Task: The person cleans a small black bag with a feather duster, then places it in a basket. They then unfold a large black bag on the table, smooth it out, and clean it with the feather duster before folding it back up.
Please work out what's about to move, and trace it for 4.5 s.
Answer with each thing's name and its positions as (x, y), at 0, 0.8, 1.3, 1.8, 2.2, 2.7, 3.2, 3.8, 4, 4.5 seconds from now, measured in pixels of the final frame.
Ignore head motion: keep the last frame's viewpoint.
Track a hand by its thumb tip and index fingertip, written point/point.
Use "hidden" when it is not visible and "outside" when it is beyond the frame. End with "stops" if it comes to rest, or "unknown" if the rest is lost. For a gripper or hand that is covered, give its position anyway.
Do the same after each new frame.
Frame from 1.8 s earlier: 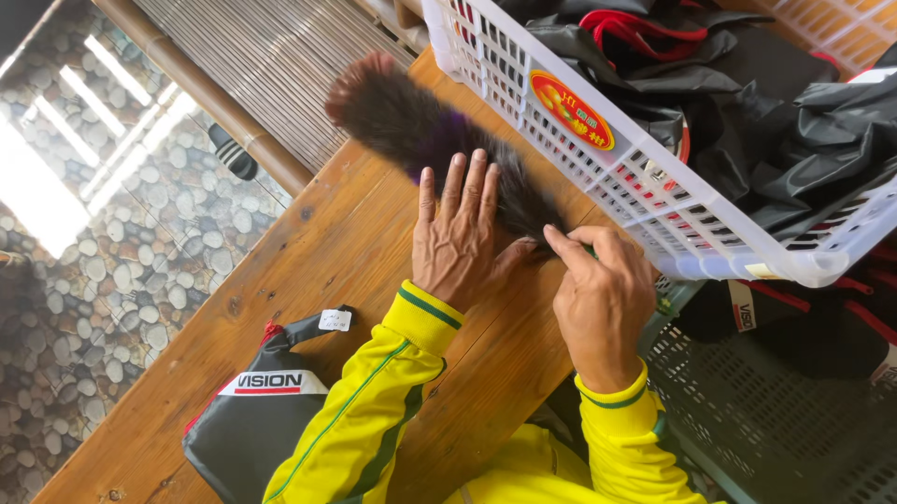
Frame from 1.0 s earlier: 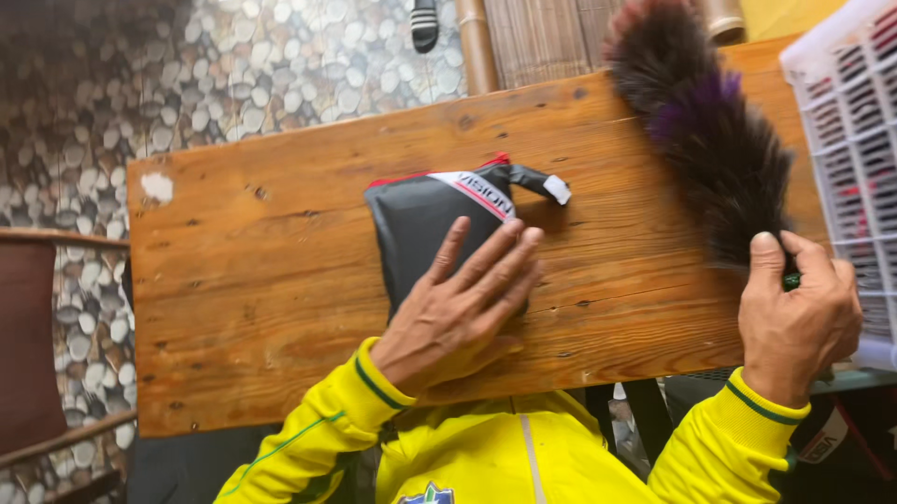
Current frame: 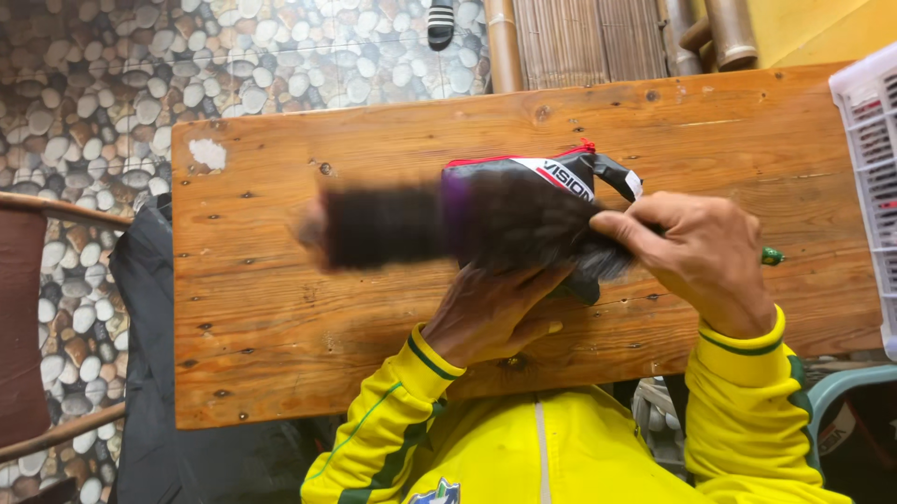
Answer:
dark feather duster with purple band and green handle: (493, 220) (538, 267) (541, 245) (570, 171) (571, 227) (582, 239) (565, 220) (552, 191) (508, 342) (525, 215)
small black VISION pouch with red zipper: (521, 224) (524, 212) (522, 210) (526, 243) (544, 215) (521, 200) (481, 229) (461, 231) (449, 223) (421, 231)
left hand: (559, 331)/(577, 269) (492, 295)/(452, 261) (490, 286)/(455, 273) (491, 287)/(459, 280) (559, 318)/(528, 258) (537, 267)/(505, 213) (481, 296)/(465, 263) (468, 292)/(429, 245) (428, 289)/(425, 259) (416, 297)/(408, 261)
right hand: (599, 225)/(628, 245) (654, 281)/(671, 293) (655, 259)/(670, 277) (663, 237)/(679, 267) (674, 274)/(680, 303) (687, 265)/(716, 308) (679, 255)/(682, 279) (661, 252)/(682, 286) (633, 307)/(648, 314) (597, 287)/(624, 311)

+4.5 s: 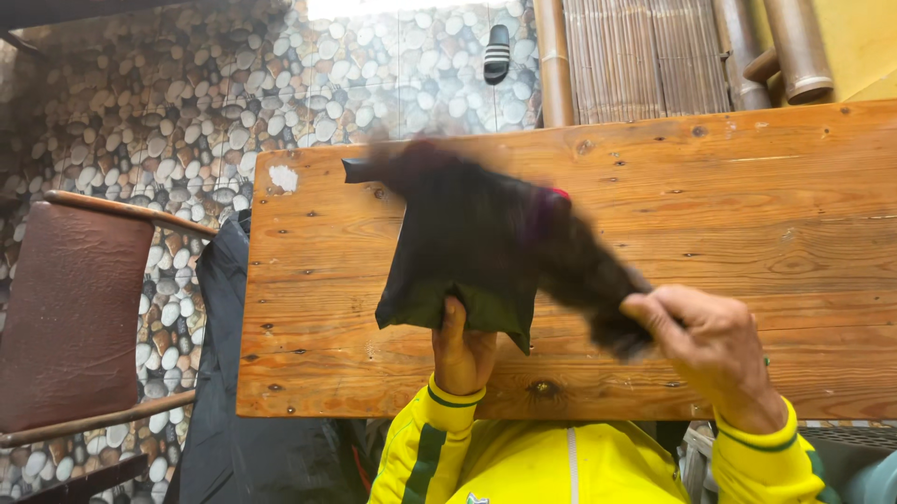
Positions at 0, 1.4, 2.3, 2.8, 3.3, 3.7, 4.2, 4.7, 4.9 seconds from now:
dark feather duster with purple band and green handle: (558, 241) (606, 268) (525, 164) (657, 91) (612, 187) (592, 131) (617, 45) (657, 14) (603, 105)
small black VISION pouch with red zipper: (462, 252) (508, 245) (530, 235) (545, 195) (504, 191) (520, 206) (476, 137) (483, 141) (471, 173)
left hand: (452, 313)/(447, 279) (506, 349)/(495, 301) (534, 274)/(519, 252) (519, 238)/(528, 190) (410, 259)/(410, 260) (500, 230)/(470, 202) (487, 179)/(438, 136) (470, 185)/(442, 143) (479, 193)/(452, 145)
right hand: (627, 316)/(655, 342) (704, 304)/(716, 326) (657, 222)/(658, 201) (772, 141)/(836, 198) (729, 162)/(794, 196) (739, 132)/(781, 164) (740, 104)/(780, 136) (772, 87)/(827, 160) (754, 117)/(790, 157)

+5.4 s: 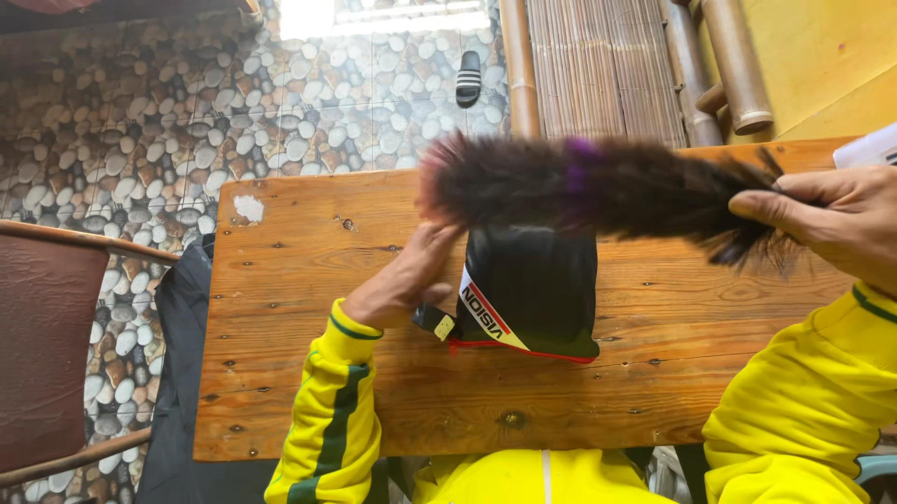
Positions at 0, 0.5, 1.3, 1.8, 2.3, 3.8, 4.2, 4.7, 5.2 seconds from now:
dark feather duster with purple band and green handle: (614, 186) (606, 203) (605, 169) (607, 125) (543, 179) (538, 231) (597, 193) (464, 463) (495, 319)
small black VISION pouch with red zipper: (530, 287) (530, 288) (524, 271) (498, 235) (516, 264) (509, 256) (502, 244) (484, 246) (495, 264)
left hand: (444, 288)/(477, 230) (486, 331)/(489, 286) (482, 309)/(492, 271) (441, 276)/(456, 239) (475, 300)/(475, 274) (538, 327)/(507, 251) (504, 331)/(513, 259) (513, 317)/(505, 267) (515, 317)/(504, 277)
right hand: (737, 203)/(745, 227) (721, 223)/(746, 255) (731, 190)/(746, 206) (716, 197)/(717, 190) (637, 244)/(628, 246) (613, 356)/(600, 306) (653, 291)/(642, 251) (540, 439)/(510, 424) (619, 385)/(590, 345)

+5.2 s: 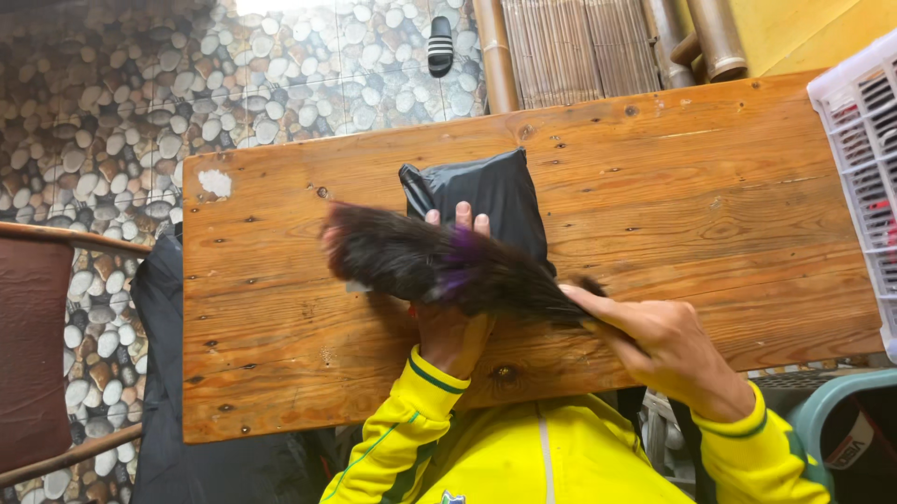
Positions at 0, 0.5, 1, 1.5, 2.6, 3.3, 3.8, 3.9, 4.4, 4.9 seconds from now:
dark feather duster with purple band and green handle: (479, 272) (511, 134) (456, 142) (497, 106) (536, 158) (745, 151) (855, 131) (854, 130) (842, 157) (842, 157)
small black VISION pouch with red zipper: (476, 217) (469, 238) (477, 301) (494, 284) (497, 237) (497, 233) (497, 233) (497, 233) (497, 233) (504, 243)
left hand: (500, 266)/(485, 224) (488, 307)/(480, 249) (472, 372)/(484, 337) (492, 346)/(504, 318) (504, 301)/(521, 262) (752, 384)/(848, 258) (805, 310)/(852, 229) (803, 307)/(849, 230) (770, 317)/(830, 254) (514, 216)/(506, 164)
right hand: (608, 326)/(576, 288) (585, 225)/(569, 190) (538, 190)/(518, 156) (548, 174)/(524, 140) (601, 262)/(587, 224) (815, 259)/(795, 248) (879, 244)/(881, 215) (873, 243)/(875, 217) outside (590, 288)/(608, 254)

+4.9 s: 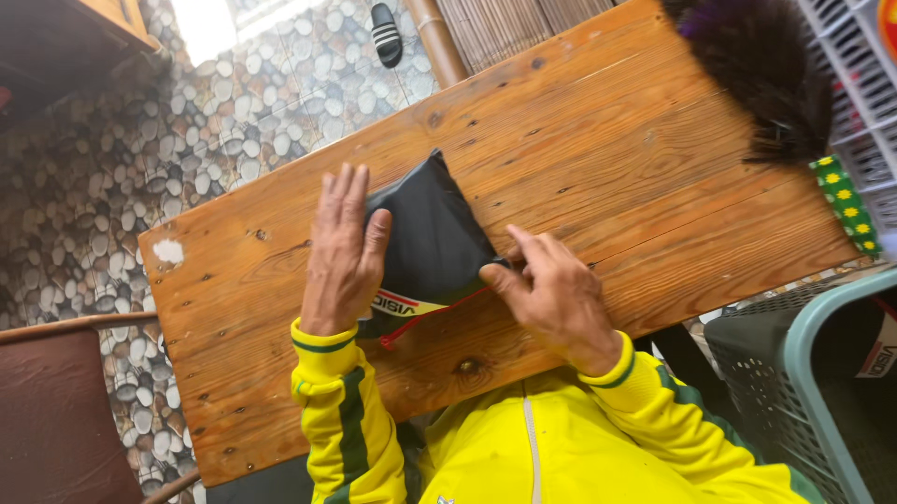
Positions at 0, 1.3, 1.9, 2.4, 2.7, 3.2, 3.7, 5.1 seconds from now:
small black VISION pouch with red zipper: (421, 245) (434, 270) (451, 277) (463, 267) (648, 309) outside outside (817, 365)
left hand: (394, 227)/(373, 177) (357, 230)/(374, 249) (390, 239)/(402, 262) (389, 255)/(388, 258) (567, 321)/(594, 234) outside outside (875, 349)/(861, 352)
right hand: (489, 277)/(511, 235) (464, 293)/(470, 267) (487, 208)/(483, 234) (515, 326)/(515, 252) (747, 377)/(769, 283) outside outside (843, 395)/(895, 355)

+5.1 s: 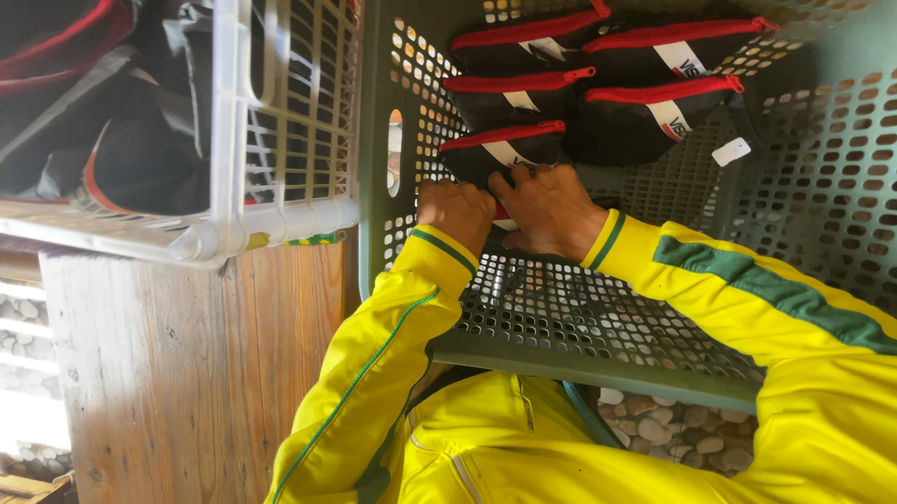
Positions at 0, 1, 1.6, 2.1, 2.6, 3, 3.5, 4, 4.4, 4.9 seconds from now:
left hand: (471, 216)/(472, 224) outside outside outside outside outside outside outside outside outside
right hand: (511, 251)/(499, 183) outside outside outside outside outside outside outside outside outside

